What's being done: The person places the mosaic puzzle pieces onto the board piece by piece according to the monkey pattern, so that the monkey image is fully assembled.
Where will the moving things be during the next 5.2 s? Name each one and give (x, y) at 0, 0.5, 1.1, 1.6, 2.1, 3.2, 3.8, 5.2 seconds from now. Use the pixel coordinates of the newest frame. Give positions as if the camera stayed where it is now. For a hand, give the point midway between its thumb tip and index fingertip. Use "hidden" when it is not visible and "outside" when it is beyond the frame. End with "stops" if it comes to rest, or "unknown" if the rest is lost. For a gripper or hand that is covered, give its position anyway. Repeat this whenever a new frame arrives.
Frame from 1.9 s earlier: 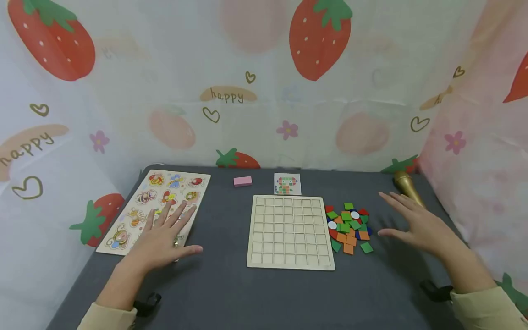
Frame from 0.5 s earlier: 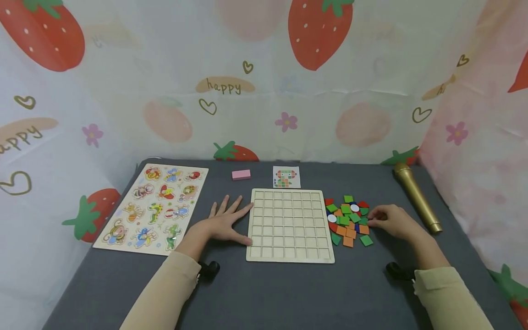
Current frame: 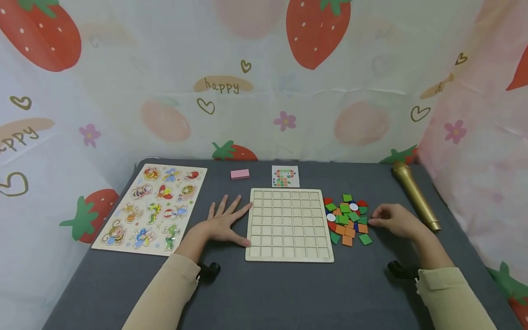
blue semicircle tile: (369, 219) (358, 203) (332, 208) (318, 213) stops
orange square tile: (347, 240) (347, 240) (347, 240) (347, 240) (347, 240) (347, 240) (347, 240) (337, 214)
right hand: (359, 217) (349, 202) (324, 206) (310, 206) (307, 208) (332, 217) (338, 234) (328, 216)

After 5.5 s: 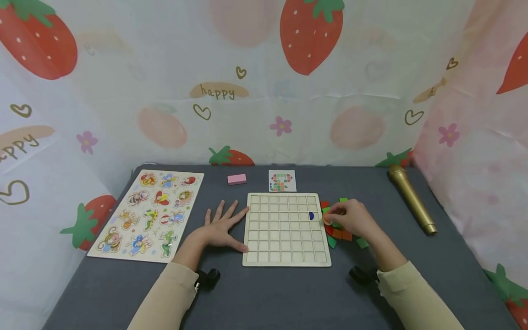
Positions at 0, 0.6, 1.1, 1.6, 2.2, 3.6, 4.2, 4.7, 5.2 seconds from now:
orange square tile: (327, 220) (307, 212) (302, 215) stops
red quarter-circle tile: (325, 204) (325, 204) (325, 204) (325, 204) (325, 204) (326, 203) (325, 196) (322, 195) (317, 196)
right hand: (318, 212) (302, 207) (298, 210) (296, 210) (310, 203) (318, 202) (315, 194) (311, 193) (306, 195)

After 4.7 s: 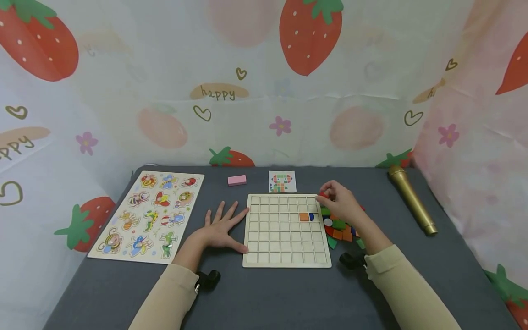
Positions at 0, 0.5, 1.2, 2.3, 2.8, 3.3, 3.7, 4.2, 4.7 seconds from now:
red quarter-circle tile: (322, 195) (317, 196) (303, 201) (303, 208) stops
red quarter-circle tile: (360, 208) (360, 208) (360, 208) (360, 208) (360, 208) (360, 208) (358, 207) (355, 205) (351, 198)
right hand: (311, 193) (307, 196) (295, 198) (306, 199) (325, 198) (345, 201) (349, 207) (345, 204) (341, 199)

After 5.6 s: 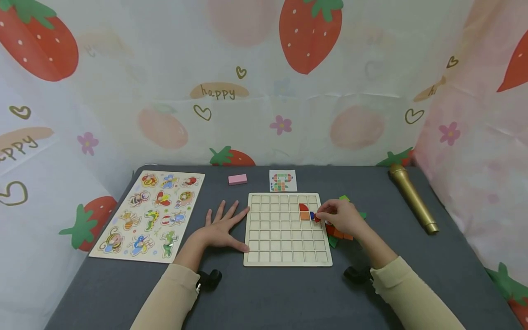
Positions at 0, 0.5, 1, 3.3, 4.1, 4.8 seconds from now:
red quarter-circle tile: (318, 217) (307, 223) stops
white round eye tile: (351, 210) (351, 210) (351, 210) (350, 208) (327, 198) (305, 210)
right hand: (311, 211) (303, 217) (300, 217) (342, 205) (318, 196) (299, 206)

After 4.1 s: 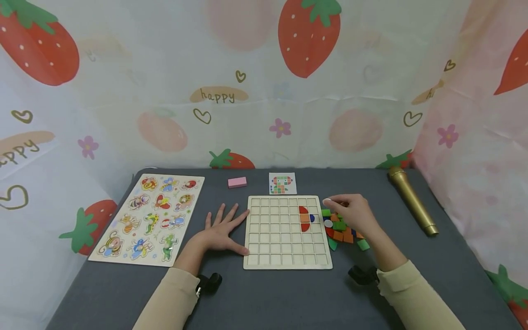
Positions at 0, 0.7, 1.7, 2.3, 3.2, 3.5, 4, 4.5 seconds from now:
white round eye tile: (327, 201) (304, 212) (293, 217) (311, 209) (342, 211) stops
dark green square tile: (351, 221) (351, 221) (351, 221) (351, 222) (351, 222) (342, 216) (299, 223) (296, 228)
right hand: (318, 199) (299, 209) (287, 213) (305, 204) (340, 218) (333, 214) (294, 217) (290, 221)

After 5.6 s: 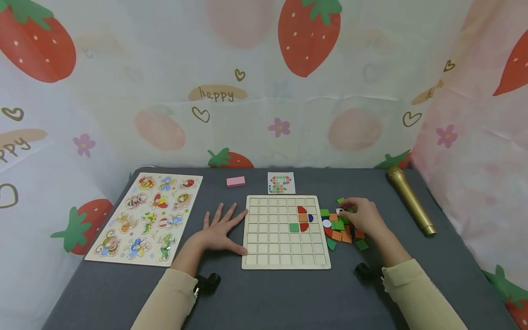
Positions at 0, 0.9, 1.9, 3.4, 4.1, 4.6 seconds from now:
white round eye tile: (339, 211) (326, 206) (293, 218) stops
light green square tile: (341, 201) (341, 201) (341, 201) (341, 201) (323, 195) (299, 205)
right hand: (330, 206) (320, 205) (287, 212) (332, 197) (315, 195) (294, 199)

